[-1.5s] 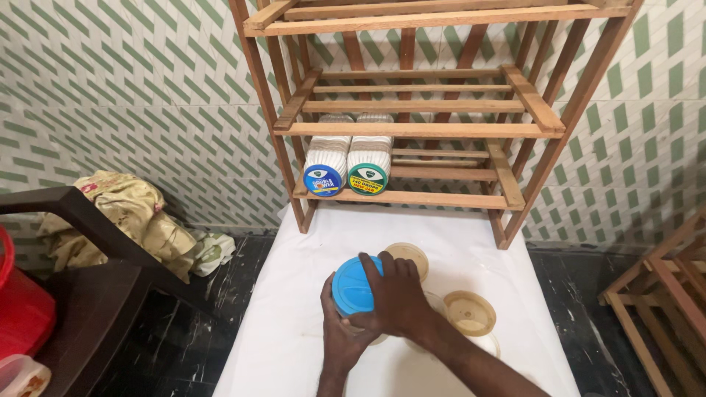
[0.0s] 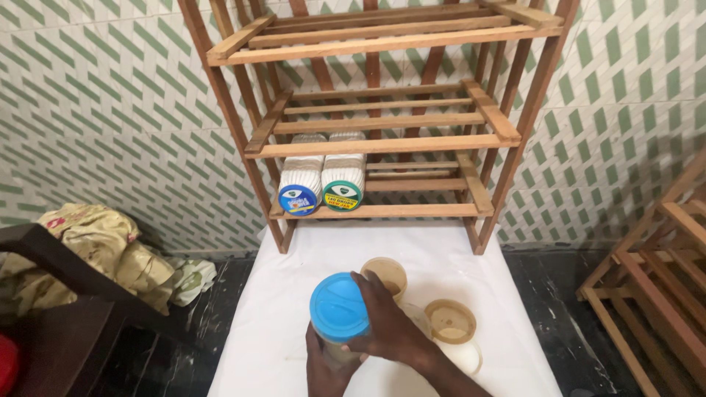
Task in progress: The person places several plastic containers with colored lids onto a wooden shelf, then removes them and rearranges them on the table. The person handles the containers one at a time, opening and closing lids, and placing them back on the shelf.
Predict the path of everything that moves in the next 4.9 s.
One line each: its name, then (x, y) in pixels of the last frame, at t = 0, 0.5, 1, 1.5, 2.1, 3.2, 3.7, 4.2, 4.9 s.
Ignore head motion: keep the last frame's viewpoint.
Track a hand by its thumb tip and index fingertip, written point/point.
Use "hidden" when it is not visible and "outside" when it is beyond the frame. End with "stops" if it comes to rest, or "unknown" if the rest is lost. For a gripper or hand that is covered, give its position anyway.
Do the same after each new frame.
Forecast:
large translucent container: (342, 347) (336, 320) (386, 188) (437, 111) (453, 91) (454, 89) (455, 87) stops
large light blue lid: (341, 305) (338, 280) (388, 135) (446, 62) (460, 44) (460, 46) (461, 44) stops
left hand: (367, 352)/(320, 311) (359, 325)/(313, 282) (406, 200)/(351, 158) (456, 132)/(407, 87) (463, 110)/(418, 66) (449, 106)/(427, 71) (448, 117)/(421, 81) (449, 123)/(427, 91) (382, 273)/(362, 245)
right hand: (348, 350)/(357, 276) (356, 325)/(375, 251) (406, 189)/(437, 125) (453, 122)/(485, 75) (473, 98)/(495, 59) (471, 98)/(495, 70) (471, 100)/(494, 71) (475, 106)/(494, 78) (459, 302)/(462, 274)

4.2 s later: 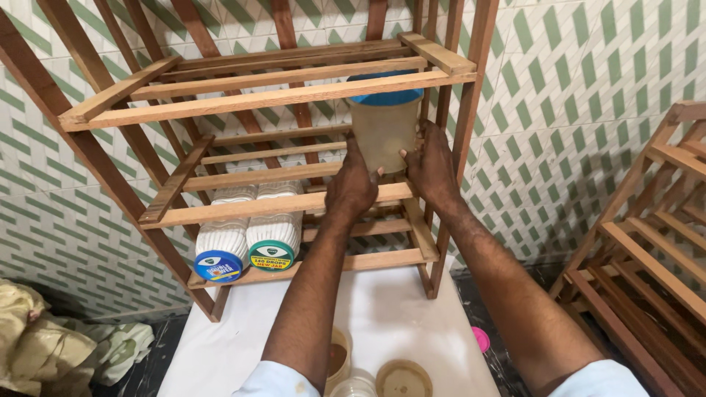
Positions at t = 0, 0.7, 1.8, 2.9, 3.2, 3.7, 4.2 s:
amber plastic jar: (339, 355) (339, 355) (294, 375) outside stops
amber lid: (404, 380) (404, 380) (402, 361) outside outside outside outside
left hand: (381, 172)/(353, 138) (321, 351)/(296, 320) (317, 395)/(276, 353) outside/(263, 388) stops
right hand: (405, 152)/(421, 122) (412, 369)/(412, 336) (396, 392)/(412, 324) outside/(251, 388) outside/(245, 392) outside/(255, 384) outside/(260, 380)

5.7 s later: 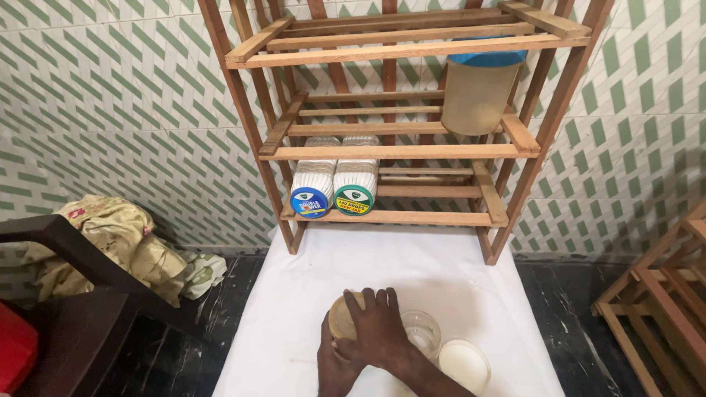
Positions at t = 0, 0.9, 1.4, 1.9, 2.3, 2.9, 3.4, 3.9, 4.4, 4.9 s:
amber plastic jar: (345, 342) (362, 216) (395, 110) (412, 108) stops
amber lid: (350, 315) (361, 190) (396, 81) (414, 81) (414, 78) (417, 77) stops
small clear jar: (418, 335) (418, 335) (418, 335) (418, 335) (418, 335) (418, 335) (418, 335) (416, 341) (414, 345) (404, 358)
white lid with green label: (463, 366) (463, 366) (463, 366) (463, 366) (463, 366) (463, 366) (463, 366) (456, 363) (458, 346) (413, 340)
left hand: (376, 345)/(338, 305) (377, 229)/(341, 189) (422, 121)/(372, 88) (424, 125)/(390, 90) (417, 125)/(386, 85) (416, 124)/(386, 88) (413, 301)/(385, 261) (434, 362)/(401, 311) (432, 361)/(402, 314) (410, 341)/(401, 316)
right hand: (337, 348)/(349, 292) (376, 233)/(408, 171) (415, 154)/(425, 116) (416, 159)/(431, 117) (415, 161)/(428, 121) (417, 165)/(426, 122) (443, 277)/(452, 241) (461, 356)/(460, 327) (456, 372)/(461, 302) (407, 365)/(403, 314)

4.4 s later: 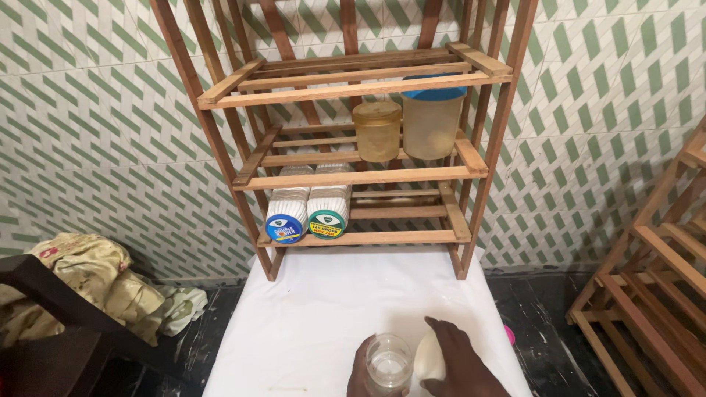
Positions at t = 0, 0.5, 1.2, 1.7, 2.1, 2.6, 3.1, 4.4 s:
small clear jar: (388, 364) (380, 378) (378, 383) stops
white lid with green label: (429, 362) (386, 358) stops
left hand: (406, 378)/(377, 334) (384, 361)/(376, 337) (384, 364)/(377, 338) (378, 363)/(370, 338) (382, 364)/(371, 340) (378, 363)/(371, 339) (376, 368)/(373, 339) (385, 375)/(361, 335)
right hand: (429, 388)/(430, 318) (380, 384)/(375, 333) (383, 388)/(381, 331) (381, 387)/(392, 327) (378, 379)/(393, 328) (384, 384)/(394, 329) (377, 389)/(397, 331) (385, 387)/(397, 333)

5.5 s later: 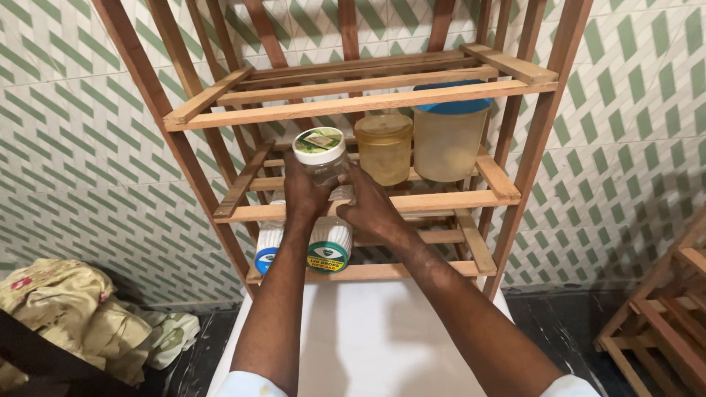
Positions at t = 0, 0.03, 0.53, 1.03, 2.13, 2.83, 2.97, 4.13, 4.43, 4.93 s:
tall ribbed clear jar: (272, 229) (272, 229) (272, 229) (272, 229) (272, 229) (272, 229) (276, 233) outside outside outside
dark blue labeled lid: (267, 261) (267, 261) (267, 261) (267, 261) (267, 261) (267, 261) (273, 266) (308, 376) (345, 385) (367, 379)
left hand: (345, 178)/(299, 147) (345, 178)/(301, 147) (346, 178)/(307, 150) (348, 178)/(297, 144) outside (283, 297)/(248, 271) (281, 283)/(250, 254) outside/(284, 353) outside/(324, 359) outside/(347, 348)
right hand: (341, 209)/(342, 164) (341, 209)/(342, 167) (340, 210)/(348, 168) (344, 226)/(348, 175) unknown

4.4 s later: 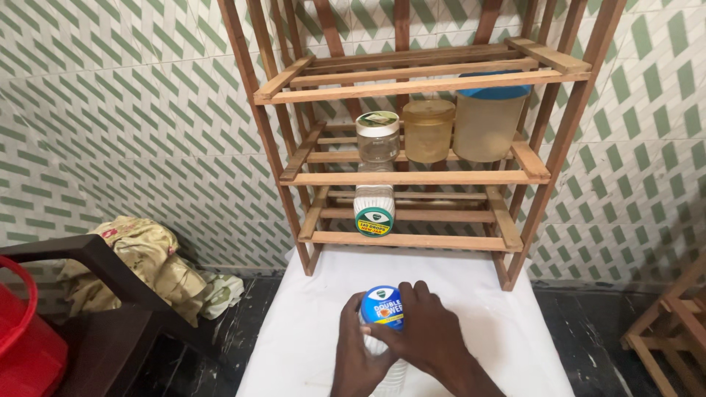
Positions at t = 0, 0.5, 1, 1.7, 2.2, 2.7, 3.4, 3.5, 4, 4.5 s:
tall ribbed clear jar: (382, 347) (395, 345) (388, 349) (390, 353) (392, 354) (388, 343) (328, 300) (328, 297) stops
dark blue labeled lid: (385, 308) (402, 306) (401, 318) (407, 321) (408, 319) (417, 323) (451, 368) stops
left hand: (404, 344)/(365, 296) (426, 352)/(384, 289) (414, 370)/(385, 296) (416, 373)/(391, 298) (419, 377)/(391, 299) (410, 373)/(382, 297) (340, 315)/(316, 260) (336, 310)/(315, 256) (373, 279)/(332, 232) (387, 245)/(354, 215)
right hand: (367, 333)/(400, 296) (385, 323)/(411, 292) (401, 349)/(398, 291) (401, 359)/(396, 294) (403, 349)/(402, 298) (416, 358)/(400, 296) (456, 395)/(462, 345) (455, 396)/(461, 347) (423, 307)/(430, 278) (393, 247)/(398, 217)

